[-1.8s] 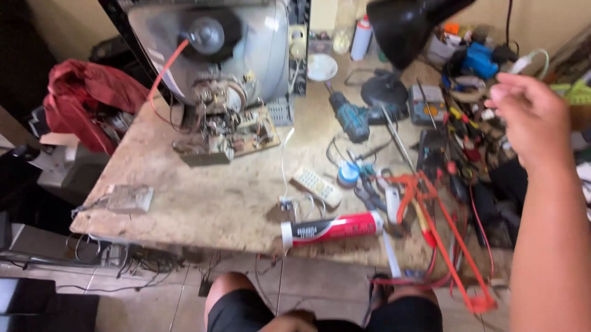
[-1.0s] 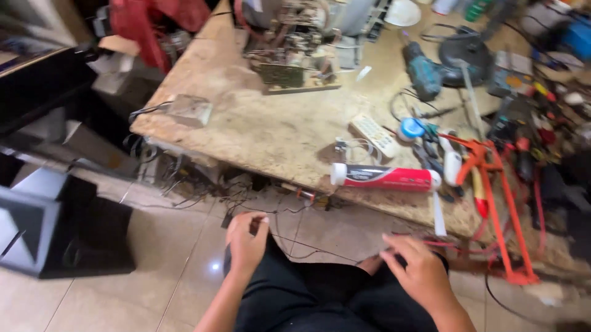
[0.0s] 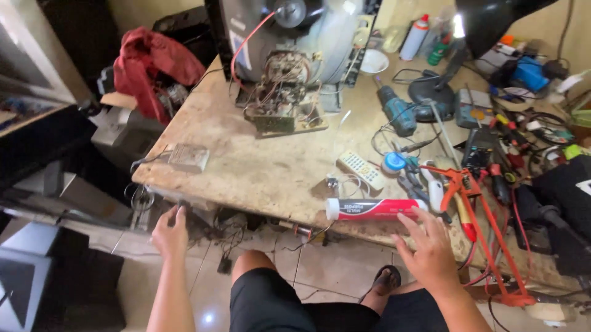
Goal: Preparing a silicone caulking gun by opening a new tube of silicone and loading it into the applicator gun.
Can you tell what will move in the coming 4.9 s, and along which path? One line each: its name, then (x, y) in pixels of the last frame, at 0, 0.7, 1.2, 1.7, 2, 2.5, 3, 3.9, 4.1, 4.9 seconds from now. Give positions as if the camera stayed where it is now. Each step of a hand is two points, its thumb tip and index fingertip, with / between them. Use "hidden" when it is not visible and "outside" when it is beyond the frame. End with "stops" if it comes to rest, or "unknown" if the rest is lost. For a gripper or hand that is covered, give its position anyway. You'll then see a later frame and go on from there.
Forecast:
red and black silicone tube: (376, 209) (373, 210) (371, 210) (299, 243) (260, 247) (286, 235) (336, 223) (334, 211) (333, 211) (327, 201)
orange caulking gun: (466, 198) (466, 198) (466, 198) (466, 198) (466, 198) (466, 198) (466, 198) (465, 192) (467, 190) (433, 191)
white plastic nozzle: (432, 240) (432, 240) (432, 240) (432, 240) (432, 240) (432, 240) (415, 229) (413, 207) stops
small circuit board with white wires: (334, 183) (334, 183) (334, 183) (334, 183) (315, 182) (275, 174) stops
left hand: (183, 207)/(180, 207) (180, 247)/(177, 252) (222, 217)/(217, 213) (296, 264)/(293, 233) (266, 264)/(248, 242) (289, 245)/(278, 221) (335, 236)/(350, 209) (347, 227)/(363, 197) (350, 227)/(362, 197) (342, 217)/(352, 189)
right hand: (395, 235)/(400, 214) (397, 228)/(399, 202) (389, 222)/(389, 198) (345, 232)/(348, 224) (301, 216)/(315, 188) (312, 234)/(314, 228) (422, 237)/(423, 230) (476, 227)/(486, 207) (479, 225)/(482, 210) (435, 234)/(445, 223)

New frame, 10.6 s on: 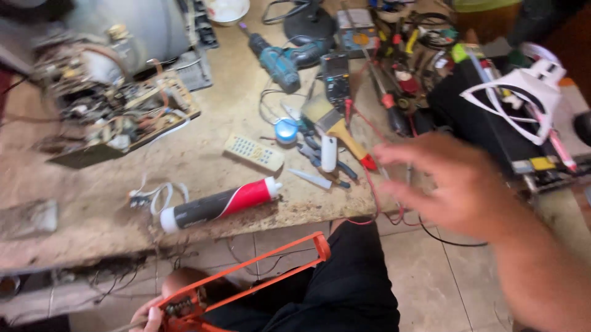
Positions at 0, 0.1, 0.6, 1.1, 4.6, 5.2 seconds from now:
red and black silicone tube: (222, 205) (222, 205) (172, 215) (156, 211) stops
orange caulking gun: hidden (198, 306) (184, 331) (188, 291) (224, 221) (218, 222)
white plastic nozzle: (311, 178) (311, 178) (311, 178) (295, 168) (349, 227) (351, 224)
right hand: (389, 172)/(383, 142) (302, 211)/(291, 180) (191, 223)/(168, 203) (288, 173)/(284, 161) (355, 239)/(344, 244) (356, 240)/(348, 246)

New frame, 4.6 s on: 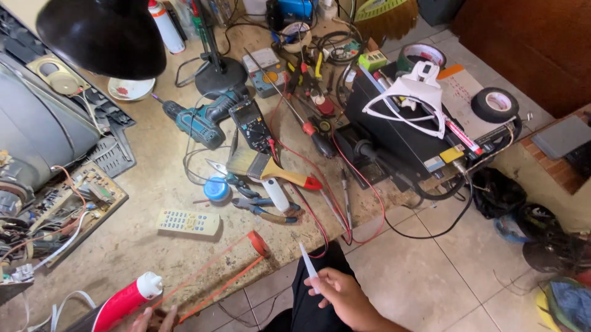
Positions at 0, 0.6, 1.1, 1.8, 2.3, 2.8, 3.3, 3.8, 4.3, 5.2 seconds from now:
orange caulking gun: (189, 295) (157, 320) (160, 323) (159, 324) (161, 318) (206, 260) (205, 246) (197, 242) (196, 241) (187, 251)
white plastic nozzle: (309, 266) (309, 264) (308, 268) (303, 265) (299, 274) (278, 251) (256, 226) (240, 214) (245, 210) (245, 222)
left hand: (176, 316)/(164, 305) (227, 285)/(197, 262) (260, 266)/(232, 240) (261, 265)/(232, 241) (275, 250)/(253, 225) (270, 240)/(267, 222) (262, 239)/(247, 222) (253, 223)/(252, 206) (262, 219)/(248, 201) (266, 225)/(246, 211)
right hand: (314, 280)/(308, 286) (314, 282)/(309, 289) (312, 285)/(309, 288) (308, 282)/(306, 290) (304, 285)/(302, 293) unknown

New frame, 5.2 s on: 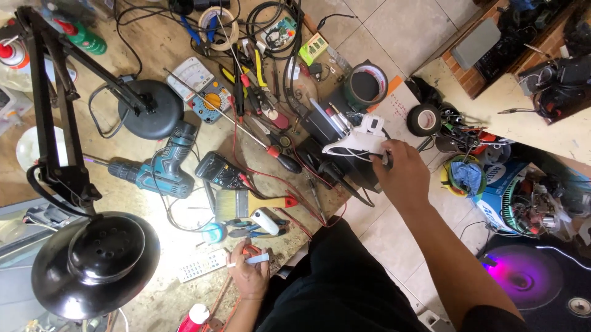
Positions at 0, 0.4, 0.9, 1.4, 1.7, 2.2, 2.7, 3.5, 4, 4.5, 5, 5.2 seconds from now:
orange caulking gun: (224, 304) (227, 295) (224, 302) (208, 330) (209, 329) outside outside (207, 327) (205, 327) (204, 329) stops
white headband magnifier: (360, 141) (398, 127) (377, 141) stops
wooden paintbrush with red tip: (251, 203) (251, 203) (251, 203) (251, 203) (237, 200) (277, 200) (252, 80) (262, 37) (278, 54) stops
white handheld magnifier: (265, 221) (265, 221) (265, 221) (265, 221) (268, 217) (274, 210) (252, 97) (266, 85) (274, 78) stops
right hand: (377, 158)/(386, 147) (408, 147)/(415, 143) (391, 160)/(396, 156) (317, 208)/(319, 192) (260, 224)/(250, 194) (284, 225)/(269, 208) (257, 121)/(257, 102) (239, 79)/(241, 49) (230, 110)/(215, 90) (257, 102)/(223, 86) (251, 109)/(243, 94) (239, 165)/(242, 161)

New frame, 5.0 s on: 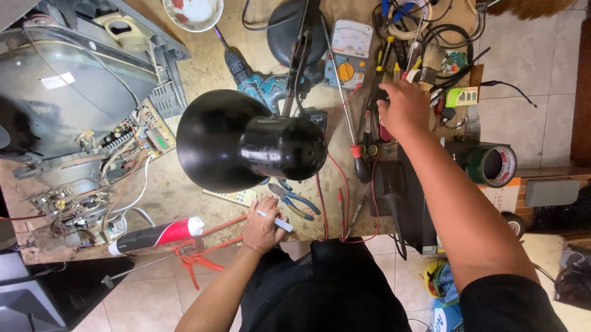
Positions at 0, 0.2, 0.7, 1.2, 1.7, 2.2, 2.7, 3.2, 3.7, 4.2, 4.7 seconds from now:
orange caulking gun: (194, 246) (194, 246) (189, 248) (189, 253) (190, 258) (191, 257) (187, 259) (185, 231) (175, 242) (178, 252) (178, 252)
white plastic nozzle: (278, 221) (278, 221) (278, 225) (276, 228) (277, 238) (273, 240) (274, 247) (274, 246) (275, 246) (266, 260) (298, 239)
metal cutter blade: hidden hidden hidden (283, 155) (281, 151) (278, 147) (296, 184) (186, 265) (217, 266) (305, 236) (316, 242)
left hand: (287, 219)/(278, 212) (287, 218)/(277, 211) (285, 222)/(278, 215) (281, 227)/(276, 218) (280, 236)/(278, 224) (276, 236)/(274, 227) (282, 248)/(272, 240) (311, 226)/(306, 218) (275, 243)/(271, 235) (268, 272)/(266, 255) (294, 240)/(290, 239)
right hand: (377, 106)/(380, 89) (332, 143)/(335, 142) (293, 156)/(300, 160) (288, 156)/(291, 154) (288, 156)/(293, 153) (288, 157)/(294, 151) (305, 198)/(309, 184) (201, 262)/(198, 254) (228, 282)/(228, 263) (309, 246)/(307, 245) (315, 253)/(316, 249)

